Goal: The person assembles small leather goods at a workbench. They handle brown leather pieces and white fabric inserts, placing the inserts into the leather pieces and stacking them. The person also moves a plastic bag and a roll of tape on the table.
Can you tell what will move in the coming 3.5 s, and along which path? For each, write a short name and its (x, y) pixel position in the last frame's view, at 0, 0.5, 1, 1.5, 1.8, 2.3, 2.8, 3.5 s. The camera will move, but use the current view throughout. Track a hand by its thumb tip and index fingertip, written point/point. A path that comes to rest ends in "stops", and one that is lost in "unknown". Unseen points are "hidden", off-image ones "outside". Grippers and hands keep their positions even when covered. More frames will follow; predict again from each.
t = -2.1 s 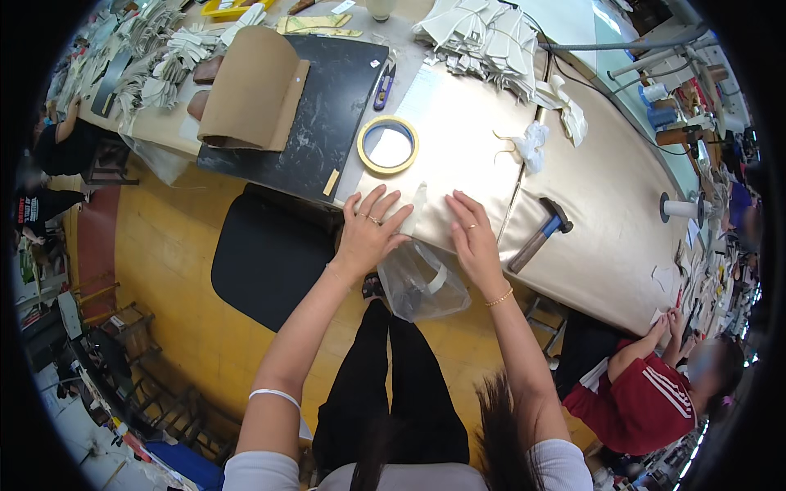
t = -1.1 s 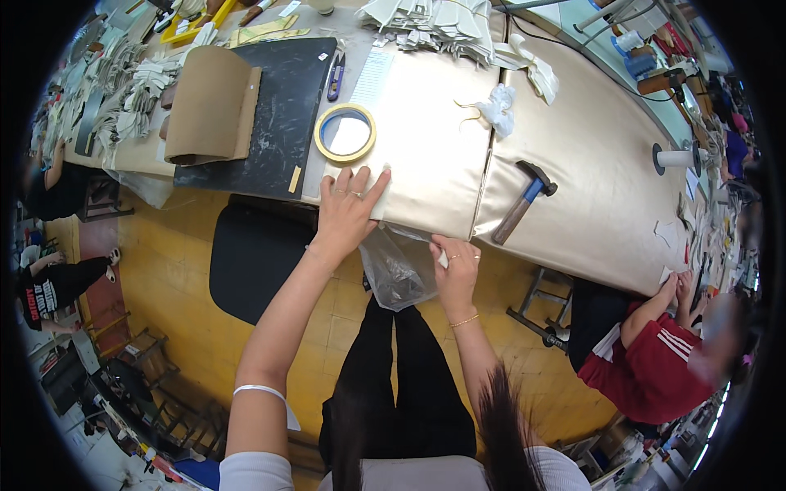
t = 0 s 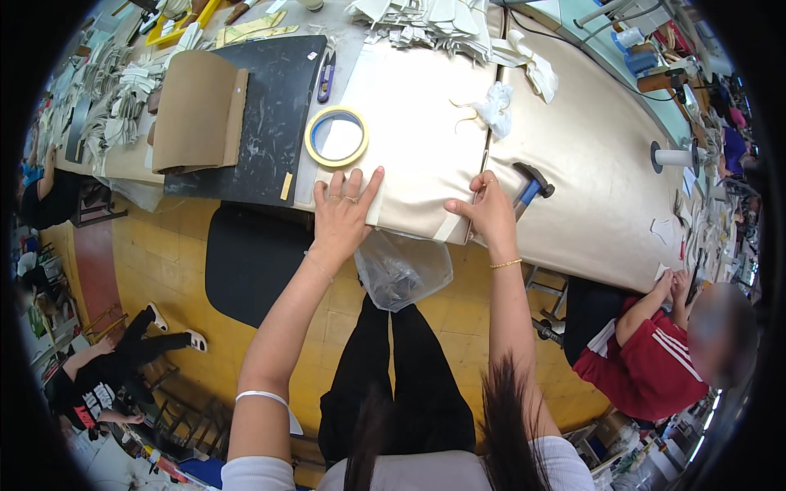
left hand: (366, 222)/(381, 170) (399, 209)/(389, 162) (395, 202)/(390, 163) (382, 215)/(383, 182) (395, 213)/(387, 181) (357, 230)/(343, 221) (377, 195)/(345, 204) (375, 181)/(341, 181)
right hand: (450, 205)/(474, 189) (426, 185)/(448, 154) (439, 185)/(450, 158) (440, 243)/(449, 218) (497, 218)/(508, 201) (482, 231)/(490, 212) (472, 236)/(473, 221) (469, 249)/(473, 232)

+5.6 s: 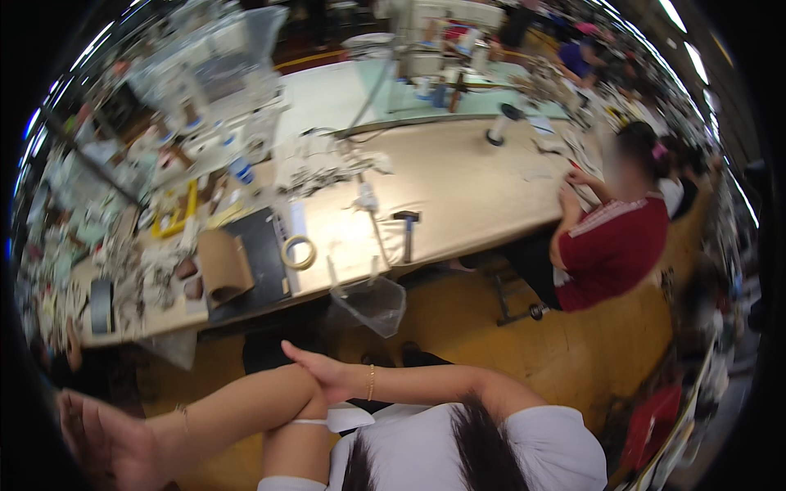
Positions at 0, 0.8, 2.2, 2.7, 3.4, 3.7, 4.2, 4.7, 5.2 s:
roll of masking tape: (298, 252) (298, 252) (298, 252) (297, 251) (408, 211) (453, 225) (432, 222) stops
large grey sheet: (285, 223) (285, 223) (285, 223) (285, 223) (285, 223) (285, 223) (285, 223) (295, 243) (287, 253)
right hand: (285, 341)/(260, 384) (306, 304)/(285, 327) (325, 280)/(321, 288) (319, 255)/(321, 246) (421, 219)/(430, 216) (461, 234)/(468, 236) (334, 265)/(331, 257) (295, 278)/(301, 269) (291, 282)/(295, 273)

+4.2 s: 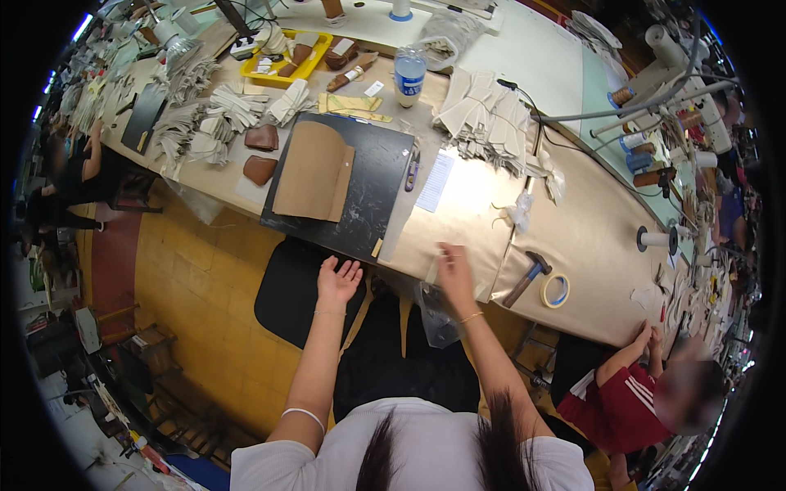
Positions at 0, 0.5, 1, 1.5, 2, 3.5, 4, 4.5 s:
black cutting board: (366, 190) (365, 188) (350, 185) (352, 183) (350, 187) (363, 199) (355, 197) (355, 197)
large grey sheet: (404, 206) (400, 192) (390, 193) (397, 198) (398, 204) (418, 224) stops
left hand: (332, 255)/(338, 256) (341, 252)/(353, 258) (332, 241)/(345, 248) (329, 240)/(340, 246) (328, 244)/(333, 247) (336, 253)/(342, 259) (345, 262)/(353, 268) (394, 274)/(398, 276)
right hand: (442, 257)/(444, 244) (389, 233)/(399, 221) (382, 234)/(389, 222) (405, 217)/(404, 228) (404, 219)/(410, 233) (436, 243)/(441, 256) (490, 268)/(488, 269) (438, 253)/(443, 247)

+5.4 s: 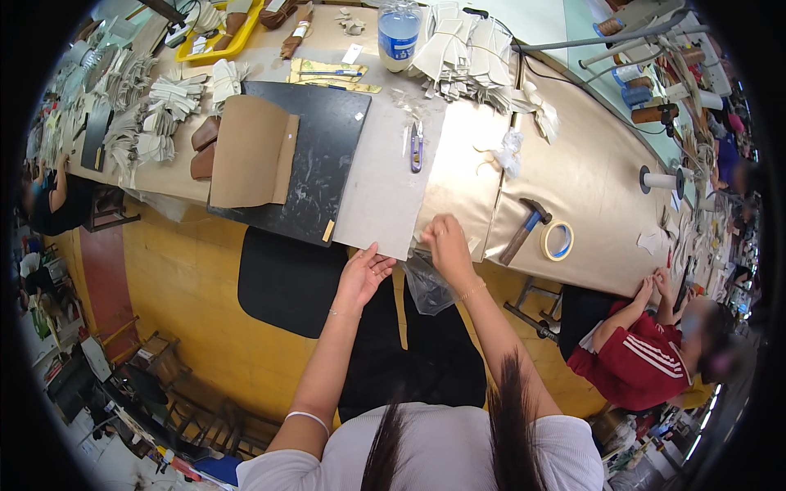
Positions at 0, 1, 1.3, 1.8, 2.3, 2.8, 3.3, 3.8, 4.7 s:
clear plastic bag: (427, 286) (419, 291) (375, 296) (338, 294) (338, 284) (350, 301) (364, 237) (361, 203) (345, 193)
black cutting board: (312, 163) (312, 163) (312, 163) (316, 152) (309, 147) (330, 155) (322, 138) stops
large grey sheet: (389, 184) (391, 182) (388, 185) (391, 182) (392, 182) (413, 189) (407, 143) stops
plastic bottle with blue label: (398, 37) (398, 37) (398, 37) (398, 37) (398, 37) (398, 37) (398, 37) (429, 35) (323, 2)
left hand: (374, 243)/(379, 247) (377, 280)/(378, 279) (310, 254)/(331, 259) (320, 222)/(336, 238) (307, 222)/(322, 231) (338, 244)/(332, 257) (378, 149)/(376, 112) (372, 130)/(377, 100) (368, 133)/(378, 97)
right hand: (424, 235)/(429, 231) (461, 254)/(462, 247) (433, 220)/(430, 219) (418, 207)/(425, 215) (425, 209)/(428, 210) (434, 221)/(440, 227) (401, 100)/(430, 57) (408, 54)/(437, 33) (316, 14)/outside

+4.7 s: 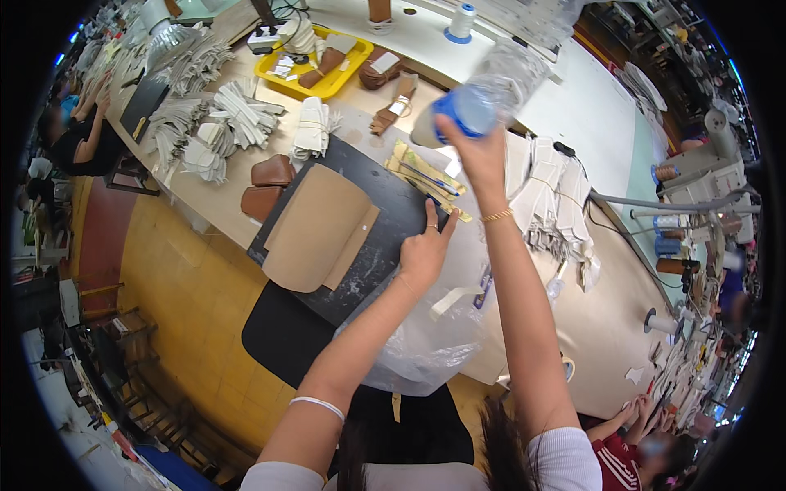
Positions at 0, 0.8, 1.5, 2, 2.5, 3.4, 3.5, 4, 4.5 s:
clear plastic bag: (421, 338) (424, 349) (405, 342) (407, 344) (401, 365) (416, 399) (417, 402) (412, 394) (416, 387)
black cutting board: (381, 233) (388, 242) (366, 236) (368, 235) (365, 244) (375, 257) stops
large grey sheet: (457, 264) (457, 264) (455, 262) (461, 257) (447, 275) (466, 305) stops
plastic bottle with blue label: (458, 117) (350, 98) (361, 118) stops
left hand: (432, 243)/(452, 211) (445, 245)/(448, 231) (427, 245)/(438, 211) (422, 243)/(428, 208) (409, 261)/(406, 229) (404, 296)/(396, 285) (396, 308)/(389, 298) (398, 344)/(394, 332) (397, 348)/(395, 342)
right hand: (440, 119)/(471, 101) (344, 125)/(378, 76) (469, 313)/(471, 312) (480, 298)/(482, 302) (452, 318)/(450, 315) (469, 367)/(473, 353) (443, 395)/(463, 370) (432, 385)/(434, 382) (439, 378)/(441, 373)

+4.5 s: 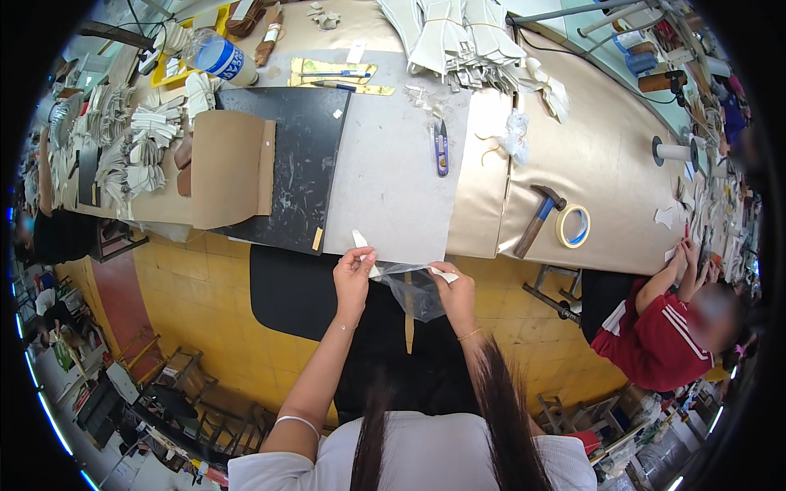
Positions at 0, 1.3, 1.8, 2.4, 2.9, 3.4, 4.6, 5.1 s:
clear plastic bag: (411, 290) (419, 276) (423, 277) (391, 268) (399, 280) (401, 278) (414, 285) (414, 285)
roll of masking tape: (572, 226) (572, 226) (572, 226) (572, 226) (572, 226) (572, 226) (572, 226) (598, 220)
left hand: (374, 254)/(372, 249) (370, 228)/(378, 208) (370, 200)/(365, 193) (351, 276)/(343, 265) (379, 248)/(383, 268) (383, 260)/(378, 272) (445, 269)/(435, 226) (449, 263)/(438, 230)
right hand: (433, 271)/(433, 265) (438, 238)/(447, 233) (456, 196)/(472, 189) (411, 252)/(405, 228) (376, 219)/(369, 191) (377, 236)/(369, 205) (532, 241)/(550, 226) (575, 230)/(580, 226)

